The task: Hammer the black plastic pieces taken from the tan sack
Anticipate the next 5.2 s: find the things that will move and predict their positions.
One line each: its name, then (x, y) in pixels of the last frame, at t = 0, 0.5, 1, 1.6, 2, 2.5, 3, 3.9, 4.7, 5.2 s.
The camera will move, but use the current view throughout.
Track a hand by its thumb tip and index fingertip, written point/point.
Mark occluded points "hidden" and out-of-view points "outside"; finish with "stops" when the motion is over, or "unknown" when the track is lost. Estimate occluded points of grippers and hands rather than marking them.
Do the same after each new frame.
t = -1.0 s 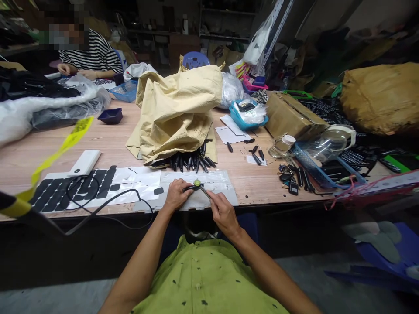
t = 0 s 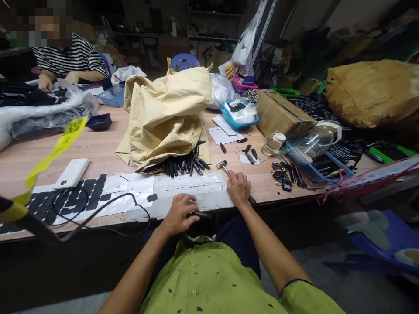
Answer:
small hammer with yellow head: (234, 180) (233, 180) (232, 179) (233, 179) (214, 189) (203, 199) (226, 178) (235, 180) stops
left hand: (197, 214)/(198, 210) (182, 180)/(181, 178) (170, 171)/(168, 170) (188, 192)/(188, 190) (190, 193)/(190, 189) (190, 192)/(190, 191) (190, 193)/(191, 189) (205, 225)/(210, 220) (207, 229)/(211, 224) (178, 172)/(180, 175)
right hand: (231, 178)/(229, 172) (231, 178)/(229, 172) (230, 178)/(228, 171) (229, 177)/(228, 171) (217, 190)/(210, 184) (206, 201)/(197, 192) (225, 181)/(221, 174) (231, 177)/(229, 173) stops

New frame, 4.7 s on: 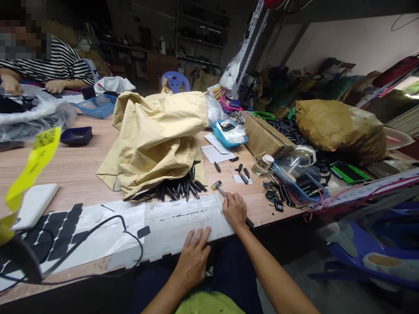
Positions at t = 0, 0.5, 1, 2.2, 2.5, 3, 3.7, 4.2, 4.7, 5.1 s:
small hammer with yellow head: (230, 201) (229, 200) (228, 199) (211, 227) (214, 228) (230, 199) (229, 200) (229, 201) (229, 201) (224, 200)
black plastic piece: hidden (169, 197) (181, 210) (189, 216) (189, 217) (191, 217) hidden hidden hidden hidden
left hand: (204, 260)/(208, 253) (172, 195)/(173, 198) (181, 210)/(180, 210) (191, 217)/(193, 214) (192, 218)/(192, 214) (191, 218)/(191, 215) (203, 259)/(206, 249) (175, 186)/(172, 187) (183, 219)/(184, 215) (183, 218)/(185, 213)
right hand: (227, 199)/(225, 195) (226, 199)/(224, 195) (225, 198)/(223, 195) (215, 232)/(203, 221) (218, 230)/(207, 219) (228, 199)/(225, 192) (226, 199)/(225, 193) (226, 198)/(224, 193) (226, 198)/(225, 193) (225, 203)/(219, 196)

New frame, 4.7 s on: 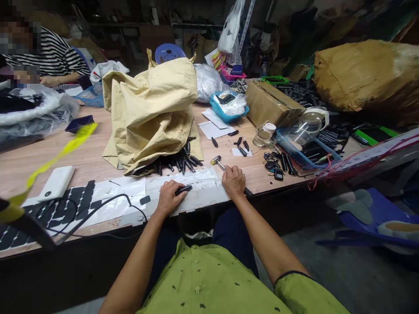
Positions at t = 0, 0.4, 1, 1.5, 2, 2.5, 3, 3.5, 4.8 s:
small hammer with yellow head: (228, 174) (222, 173) (200, 196) (212, 182) (225, 174) stops
black plastic piece: (183, 189) (184, 189) (183, 189) (185, 189) (185, 189) (196, 212) hidden hidden hidden
left hand: (183, 192)/(184, 188) (184, 191)/(186, 187) (185, 191)/(186, 189) (185, 191)/(187, 188) (186, 190)/(186, 189) (197, 214)/(198, 209) (201, 224)/(201, 215) (201, 224)/(202, 215) (186, 175)/(183, 177)
right hand: (225, 172)/(224, 168) (222, 176)/(217, 170) (203, 197)/(193, 190) (214, 184)/(206, 176) (221, 172)/(218, 166) stops

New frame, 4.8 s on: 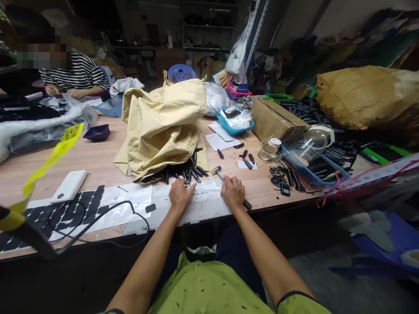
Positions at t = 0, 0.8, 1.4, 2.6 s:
small hammer with yellow head: (229, 186) (229, 185) (213, 202) (230, 183)
black plastic piece: (186, 183) (191, 198) stops
left hand: (192, 184)/(188, 186) (192, 200)/(192, 196) stops
right hand: (225, 183)/(224, 177) (225, 182)/(224, 178) (215, 205)/(208, 198) (227, 181)/(224, 176)

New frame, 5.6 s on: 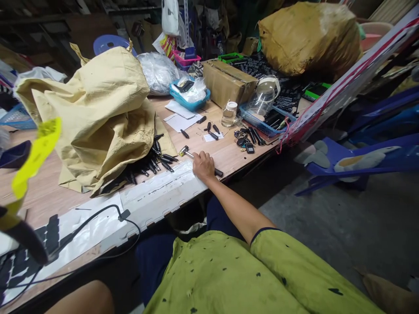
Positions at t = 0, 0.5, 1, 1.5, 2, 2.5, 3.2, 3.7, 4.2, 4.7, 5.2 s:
small hammer with yellow head: (199, 160) (200, 163) (203, 162) (203, 163) (202, 162) (185, 185) (188, 187) (202, 165) stops
black plastic piece: hidden hidden hidden (170, 170) (172, 183) (170, 183) (172, 182) (174, 182) (192, 208) hidden hidden
right hand: (195, 160)/(193, 156) (196, 161)/(194, 156) (198, 162)/(196, 156) (198, 162)/(196, 157) (198, 161)/(195, 156) (188, 186)/(178, 181) (190, 188)/(180, 182) (200, 166)/(194, 161) (198, 165)/(195, 160) stops

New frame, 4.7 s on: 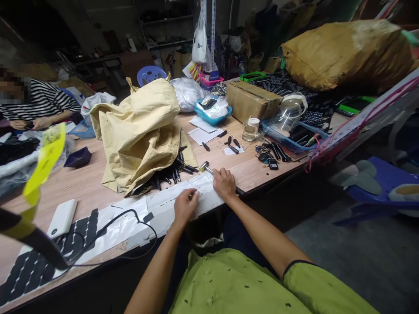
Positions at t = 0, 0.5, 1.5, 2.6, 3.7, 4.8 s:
small hammer with yellow head: (218, 177) (218, 177) (200, 194) (224, 174) (220, 173) (200, 194)
black plastic piece: hidden (183, 170) (187, 192) (190, 194) hidden hidden
black plastic piece: hidden hidden hidden hidden (193, 176) (187, 191)
left hand: (196, 193)/(197, 191) (187, 174)/(186, 176) (188, 195)/(188, 192) (189, 197)/(190, 193) (190, 177)/(192, 177) (187, 194)/(186, 193)
right hand: (215, 176)/(213, 172) (214, 177)/(212, 172) (202, 196)/(193, 189) (220, 172)/(217, 166) (216, 172)/(214, 167) (201, 197)/(192, 191)

